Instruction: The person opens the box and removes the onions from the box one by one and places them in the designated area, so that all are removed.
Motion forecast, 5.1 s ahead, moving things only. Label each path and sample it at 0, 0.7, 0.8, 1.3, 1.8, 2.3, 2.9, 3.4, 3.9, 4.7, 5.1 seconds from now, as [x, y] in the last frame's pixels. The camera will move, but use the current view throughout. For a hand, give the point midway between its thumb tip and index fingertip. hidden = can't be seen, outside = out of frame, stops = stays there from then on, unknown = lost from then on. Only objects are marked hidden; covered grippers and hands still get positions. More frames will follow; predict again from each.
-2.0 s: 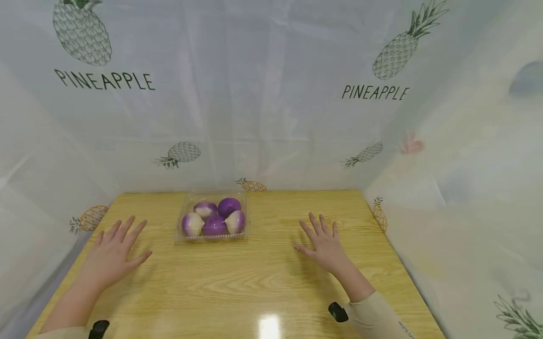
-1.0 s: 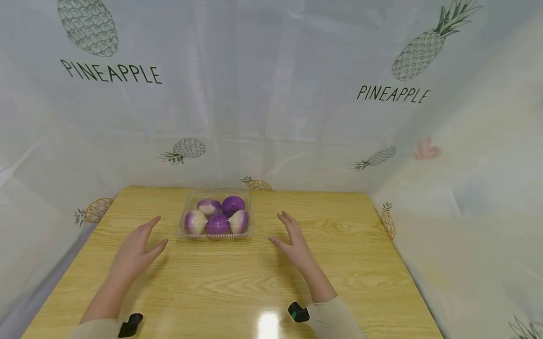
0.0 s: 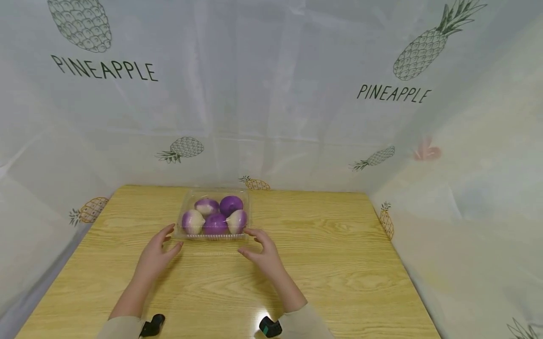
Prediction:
clear plastic clamshell box: [214, 215] [222, 216] [223, 216] [227, 220] [233, 219] [237, 217] [236, 217] [237, 218] [236, 217] [234, 221] [233, 221]
white and purple onion: [237, 221] [244, 218] [246, 218] [251, 214] [255, 209] [258, 205] [257, 205] [257, 206] [258, 205] [257, 210] [256, 211]
purple onion: [216, 225] [224, 225] [226, 226] [232, 226] [240, 225] [244, 222] [244, 221] [244, 222] [244, 222] [242, 226] [241, 227]
left hand: [174, 236] [185, 245] [187, 246] [199, 256] [216, 260] [226, 261] [226, 261] [228, 258] [228, 258] [224, 262] [222, 262]
right hand: [241, 243] [228, 254] [228, 255] [224, 262] [223, 262] [230, 257] [231, 256] [229, 257] [230, 257] [226, 263] [226, 264]

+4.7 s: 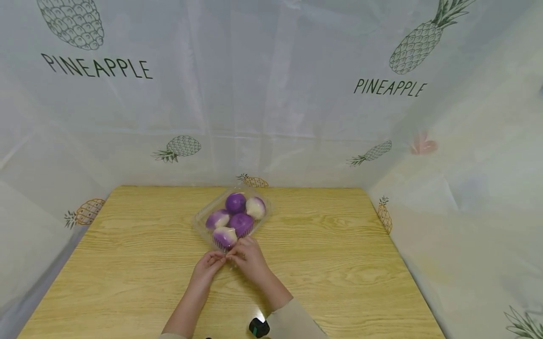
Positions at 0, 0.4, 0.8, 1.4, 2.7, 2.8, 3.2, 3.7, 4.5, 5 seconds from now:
clear plastic clamshell box: [233, 219] [232, 220] [230, 221] [226, 222] [227, 225] [226, 224] [224, 224] [225, 226] [227, 232] [224, 228]
white and purple onion: [255, 208] [254, 208] [253, 208] [250, 211] [250, 217] [250, 217] [247, 217] [249, 226] [251, 238] [247, 238]
purple onion: [241, 224] [240, 225] [238, 226] [233, 228] [232, 233] [232, 232] [228, 231] [228, 235] [228, 242] [224, 236]
left hand: [224, 260] [221, 261] [221, 262] [216, 260] [207, 264] [205, 264] [194, 256] [186, 253] [184, 251] [180, 249]
right hand: [226, 261] [226, 263] [223, 264] [218, 267] [222, 264] [230, 260] [250, 251] [264, 250] [263, 260] [254, 261]

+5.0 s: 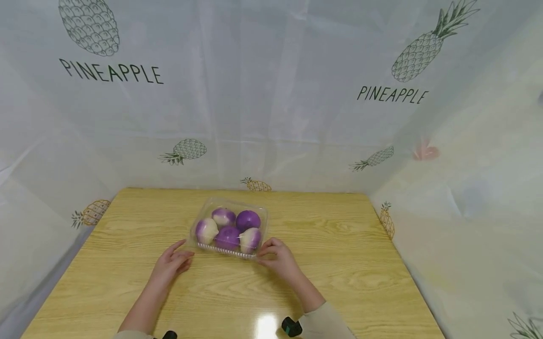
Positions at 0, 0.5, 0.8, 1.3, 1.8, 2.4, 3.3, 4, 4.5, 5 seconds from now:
white and purple onion: [250, 240] [246, 240] [242, 243] [240, 245] [239, 246] [239, 247] stops
left hand: [184, 251] [201, 260] [213, 266] [229, 273] stops
right hand: [257, 263] [247, 265] [243, 268] [238, 271] [234, 274] [236, 274] [238, 270] [238, 273] stops

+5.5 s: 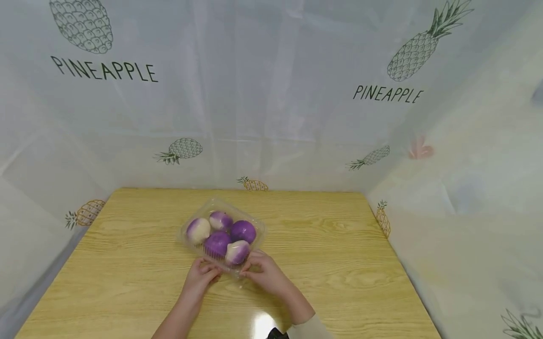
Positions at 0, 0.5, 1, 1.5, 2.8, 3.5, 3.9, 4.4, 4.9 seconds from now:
clear plastic clamshell box: [221, 236] [214, 241] [212, 243] [211, 245] [214, 253] [215, 255] stops
white and purple onion: [238, 252] [234, 254] [235, 254] [236, 255] [238, 264] [240, 266] stops
purple onion: [217, 245] [210, 249] [210, 252] [211, 257] [212, 267] [213, 269] [214, 270] [215, 269] [217, 268]
right hand: [239, 279] [244, 276] [249, 265] [256, 241] [261, 188] [258, 184] [252, 191] [249, 198] [255, 224]

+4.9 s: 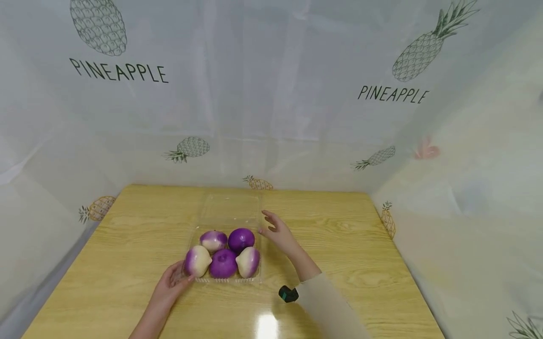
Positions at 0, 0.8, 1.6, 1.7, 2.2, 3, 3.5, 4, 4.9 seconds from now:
white and purple onion: [248, 262] [247, 264] [243, 260] [242, 260] [243, 253] [243, 251] [244, 251] [254, 234] [278, 231]
right hand: [260, 222] [246, 262] [237, 260] [238, 260] [240, 253] [236, 257] [239, 256] [250, 235] [278, 230]

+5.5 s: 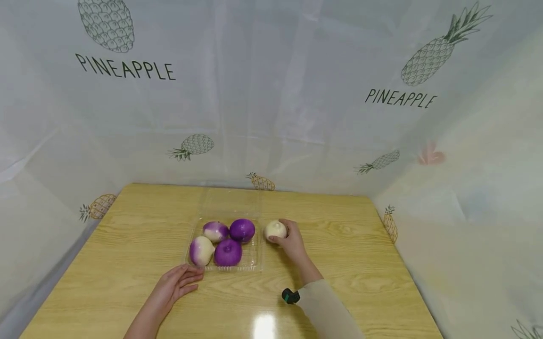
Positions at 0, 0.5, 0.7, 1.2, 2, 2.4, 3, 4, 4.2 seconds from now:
right hand: [276, 231] [275, 230] [276, 230] [270, 222] [240, 236] [230, 247] [224, 254] stops

